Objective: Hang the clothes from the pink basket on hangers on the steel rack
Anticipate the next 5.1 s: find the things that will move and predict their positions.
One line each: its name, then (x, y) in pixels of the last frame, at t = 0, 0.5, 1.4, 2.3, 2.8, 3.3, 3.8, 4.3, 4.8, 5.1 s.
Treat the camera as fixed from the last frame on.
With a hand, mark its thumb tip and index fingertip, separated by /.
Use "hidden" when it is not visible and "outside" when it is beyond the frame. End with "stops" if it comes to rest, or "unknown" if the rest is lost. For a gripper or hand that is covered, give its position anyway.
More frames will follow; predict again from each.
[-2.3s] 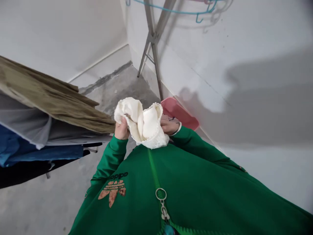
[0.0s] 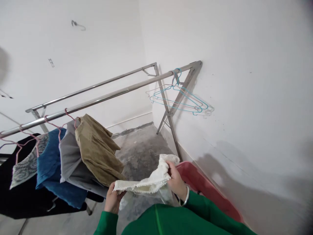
cream lace top: (149, 183) (145, 196) (145, 203) (147, 199) (135, 183) (145, 189) (156, 201) (135, 194) (141, 185) (137, 193)
white wire hanger: (174, 99) (174, 99) (168, 94) (166, 101) (166, 176) (154, 185) (150, 194) (143, 177) (134, 178) (127, 178)
left hand: (121, 185)/(120, 182) (141, 203)/(140, 209) (139, 199)/(142, 202) (138, 192)/(140, 194) (123, 170)/(123, 171) (137, 180)/(139, 179) (144, 189)/(144, 186) (123, 179)/(127, 177) (119, 181)/(117, 178) (110, 176)/(109, 176)
right hand: (159, 173)/(158, 160) (183, 100)/(187, 94) (184, 96)/(188, 92) (184, 108)/(181, 108) (179, 170)/(173, 167) (161, 187)/(155, 188) (158, 184)/(152, 184) (150, 201)/(143, 189) (167, 168)/(167, 168) (167, 180)/(162, 168)

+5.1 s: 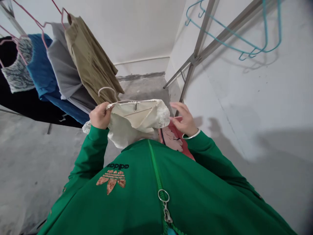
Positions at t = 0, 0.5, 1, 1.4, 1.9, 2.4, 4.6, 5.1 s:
cream lace top: (136, 123) (141, 120) (148, 121) (148, 120) (141, 117) (158, 126) (114, 71) (114, 71)
white wire hanger: (130, 108) (131, 112) (145, 104) (145, 104) (141, 102) (142, 103) hidden hidden
left hand: (112, 105)/(111, 106) (123, 109)/(121, 109) (112, 113)/(109, 109) (126, 105)/(125, 108) (119, 102)/(118, 104) (124, 103)/(127, 99) (154, 147)/(155, 149) (143, 154)/(143, 155)
right hand: (168, 118)/(166, 108) (161, 109)/(158, 110) (172, 103)/(173, 105) (171, 103)/(170, 103) (178, 109)/(176, 99) (178, 117)/(175, 122) unknown

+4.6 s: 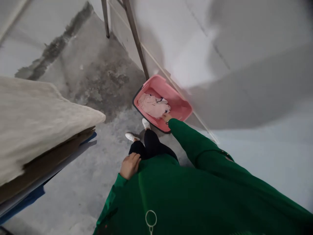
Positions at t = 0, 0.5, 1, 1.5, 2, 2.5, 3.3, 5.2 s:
plain white top: hidden hidden (160, 105) (140, 213) (90, 208) (78, 205) outside (87, 211)
left hand: (140, 157)/(143, 154) (136, 157)/(138, 156) (135, 149)/(136, 146) (133, 182)/(141, 170) (58, 222)/(56, 214) (37, 221)/(34, 216) outside (66, 210)/(80, 191)

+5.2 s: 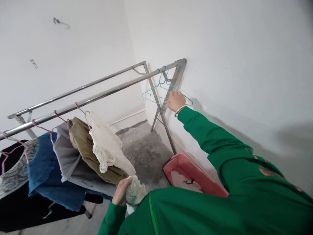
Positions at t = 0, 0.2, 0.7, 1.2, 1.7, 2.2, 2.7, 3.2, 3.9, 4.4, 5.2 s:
plain white top: (135, 194) (132, 194) (132, 176) (132, 178) (150, 185) (136, 177) (137, 182) (139, 174) (157, 166) (158, 169) (179, 171)
blue wire hanger: (160, 95) (160, 95) (175, 129) (169, 183) (156, 171) (152, 159) (134, 166) (134, 160) (152, 152) (147, 155) (157, 143)
left hand: (134, 177)/(134, 182) (131, 175)/(131, 182) (118, 165)/(123, 165) (132, 165)/(134, 170) (143, 173)/(142, 172) (136, 167)/(134, 167) (118, 172)/(115, 177) (120, 166)/(117, 169) (124, 172)/(122, 175) (128, 166)/(129, 166) (130, 174)/(130, 166)
right hand: (161, 98)/(171, 96) (163, 95)/(170, 97) (178, 135)/(179, 130) (171, 181)/(166, 181) (160, 167)/(159, 162) (148, 183)/(141, 177) (168, 168)/(163, 167) (170, 161)/(165, 150) (176, 151)/(173, 151) (176, 151)/(173, 150) (181, 155)/(185, 158)

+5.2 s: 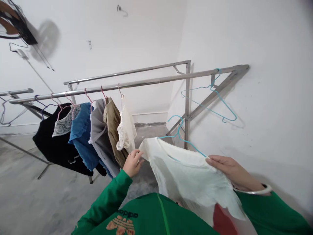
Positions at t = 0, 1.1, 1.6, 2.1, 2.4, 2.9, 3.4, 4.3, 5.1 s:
plain white top: (188, 180) (147, 123) stops
blue wire hanger: (179, 142) (141, 98) stops
white top with navy trim: (191, 198) (191, 198) (191, 185) (198, 172) (208, 154) (190, 174) (187, 166) (173, 164) (169, 167)
left hand: (142, 160)/(144, 153) (152, 190)/(153, 187) (157, 215)/(157, 219) (156, 203)/(157, 205) (183, 185)/(186, 174) (167, 163)/(161, 156) (180, 200)/(167, 188) (166, 160)/(163, 147) (148, 154)/(149, 154)

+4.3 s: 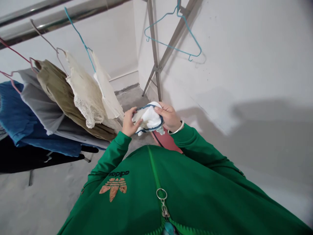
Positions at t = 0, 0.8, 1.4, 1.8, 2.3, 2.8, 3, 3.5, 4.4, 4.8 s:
white top with navy trim: (148, 119) (149, 122) (155, 133) (142, 127) (136, 118) (153, 128) (159, 128) (147, 121) (142, 125) (143, 123)
blue wire hanger: (174, 36) (174, 36) (176, 9) (191, 58) (179, 120) (164, 121) (164, 119) (159, 107) (135, 117) (136, 114)
left hand: (144, 119)/(138, 108) (127, 121)/(127, 120) (142, 134)/(138, 137) (125, 121)/(127, 117) (123, 106)/(124, 108) (143, 121)/(145, 119) (144, 120)/(143, 120) (135, 112)/(132, 113) (114, 122)/(114, 122) (112, 119)/(112, 118)
right hand: (154, 107)/(150, 107) (159, 119)/(159, 120) (181, 24)/(186, 32) (178, 86)/(179, 82) (172, 127)/(165, 126) (151, 122)/(151, 126) (154, 119)/(153, 121) (148, 123)/(149, 123) (160, 122)/(158, 119) (161, 124)/(158, 122)

